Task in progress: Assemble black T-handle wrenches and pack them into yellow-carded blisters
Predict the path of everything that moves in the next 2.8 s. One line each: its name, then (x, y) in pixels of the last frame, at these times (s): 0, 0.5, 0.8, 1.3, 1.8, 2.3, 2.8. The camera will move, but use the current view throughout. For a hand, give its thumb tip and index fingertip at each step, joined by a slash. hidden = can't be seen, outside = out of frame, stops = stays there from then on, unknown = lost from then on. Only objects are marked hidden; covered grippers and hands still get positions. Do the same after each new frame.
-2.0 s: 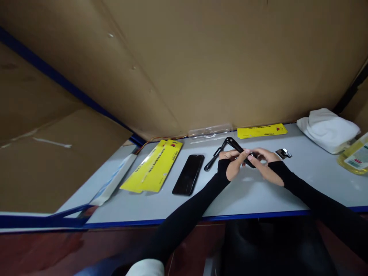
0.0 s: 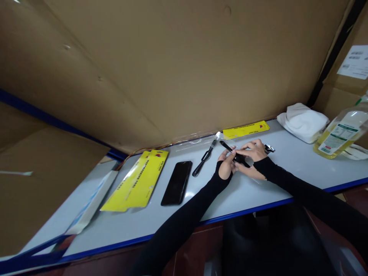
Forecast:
black two-handled wrench: (239, 158) (240, 162) (239, 166) (230, 172) (220, 180) stops
clear plastic blister: (236, 156) (237, 161) (238, 166) (230, 174) (217, 183) stops
yellow backing card: (246, 130) (246, 130) (245, 130) (256, 121) (258, 124) (250, 130) (245, 144)
left hand: (237, 149)/(234, 147) (240, 156)/(238, 151) (242, 159)/(240, 151) (235, 170)/(240, 159) (226, 177)/(235, 168) (230, 176)/(234, 170) (226, 161)/(236, 160)
right hand: (238, 162)/(235, 153) (247, 142)/(245, 133) (248, 134)/(245, 125) (261, 121)/(257, 118) (252, 122)/(245, 122) (245, 133)/(235, 133) unknown

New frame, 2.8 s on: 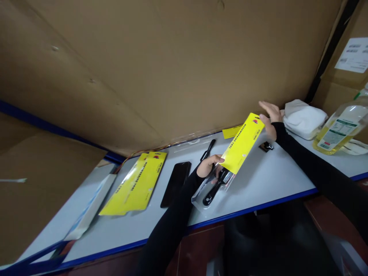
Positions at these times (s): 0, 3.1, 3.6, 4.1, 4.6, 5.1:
black two-handled wrench: (208, 152) hidden (213, 153) (213, 152) (230, 161) (238, 154)
yellow backing card: (243, 143) (161, 178) stops
small metal blade: (263, 148) (263, 148) (263, 148) (263, 148) (262, 145) (241, 147)
small black cap plate: (268, 145) (268, 139) stops

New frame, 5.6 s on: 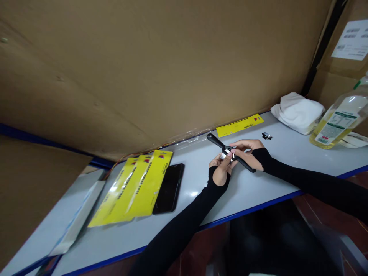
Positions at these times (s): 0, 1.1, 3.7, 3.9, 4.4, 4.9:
black two-handled wrench: (231, 153) (230, 153) (237, 159) (240, 162) (239, 159) (237, 158)
small metal blade: (227, 153) (230, 151) (237, 159) hidden hidden hidden
small black cap plate: (266, 136) (266, 136) (242, 156) (242, 160) (240, 159) (238, 158)
left hand: (232, 151)/(229, 153) (232, 149)/(231, 151) (236, 154)/(235, 156) (239, 154)/(238, 160) stops
right hand: (233, 149)/(230, 148) (233, 150)/(228, 148) (240, 156)/(240, 148) (239, 156)/(243, 153) (237, 155)/(236, 155) (239, 154)/(233, 153)

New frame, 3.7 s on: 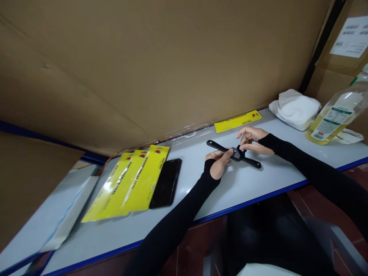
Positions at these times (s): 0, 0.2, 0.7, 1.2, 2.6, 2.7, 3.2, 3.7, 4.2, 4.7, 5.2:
small black cap plate: (240, 151) (240, 155) (238, 153) (236, 152) (234, 153) (233, 153) (234, 153) (234, 154) hidden hidden hidden
small silver screw: hidden hidden hidden hidden (264, 139) (260, 138) (249, 135) (233, 149) (234, 151) stops
right hand: (238, 150)/(238, 143) (237, 151)/(241, 148) (235, 150)/(234, 150) (236, 149)/(230, 148) (263, 141)/(261, 140) (262, 142)/(256, 140) (246, 139)/(246, 136) (235, 153)/(234, 151) (235, 154)/(242, 156) (239, 154)/(235, 154) (231, 157)/(244, 155)

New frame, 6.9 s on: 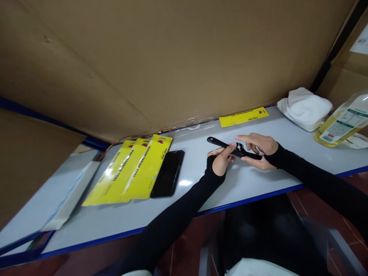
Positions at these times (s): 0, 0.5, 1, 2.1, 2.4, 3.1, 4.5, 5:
black two-handled wrench: (237, 150) (237, 150) (237, 150) (236, 150) (236, 151) (237, 151) (244, 140) (242, 144)
left hand: (238, 143)/(236, 147) (239, 143)/(235, 148) (239, 143)/(236, 148) (239, 143)/(235, 151) (239, 141)/(235, 152) (240, 142)/(237, 153) (200, 124)/(194, 113) (197, 127)/(192, 119)
right hand: (243, 155)/(251, 153) (242, 156)/(252, 154) (241, 157)/(241, 148) (241, 157)/(249, 153) (241, 158)/(246, 152) (245, 152)/(238, 151) (242, 141)/(238, 138) (239, 145)/(236, 139)

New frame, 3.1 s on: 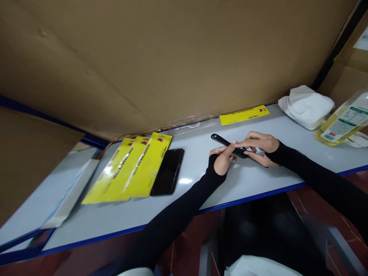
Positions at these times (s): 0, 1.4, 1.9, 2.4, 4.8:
black two-handled wrench: (237, 150) (244, 139) (243, 143) (243, 132) (246, 167)
clear plastic blister: (193, 122) (195, 118) (193, 120) (220, 136) (249, 170)
left hand: (241, 141)/(237, 152) (200, 123)/(193, 111) (197, 125)/(192, 117) (224, 129)/(216, 128) (259, 167)/(254, 162)
right hand: (246, 151)/(239, 150) (242, 139)/(238, 136) (240, 143)/(236, 138) (243, 143)/(240, 128) unknown

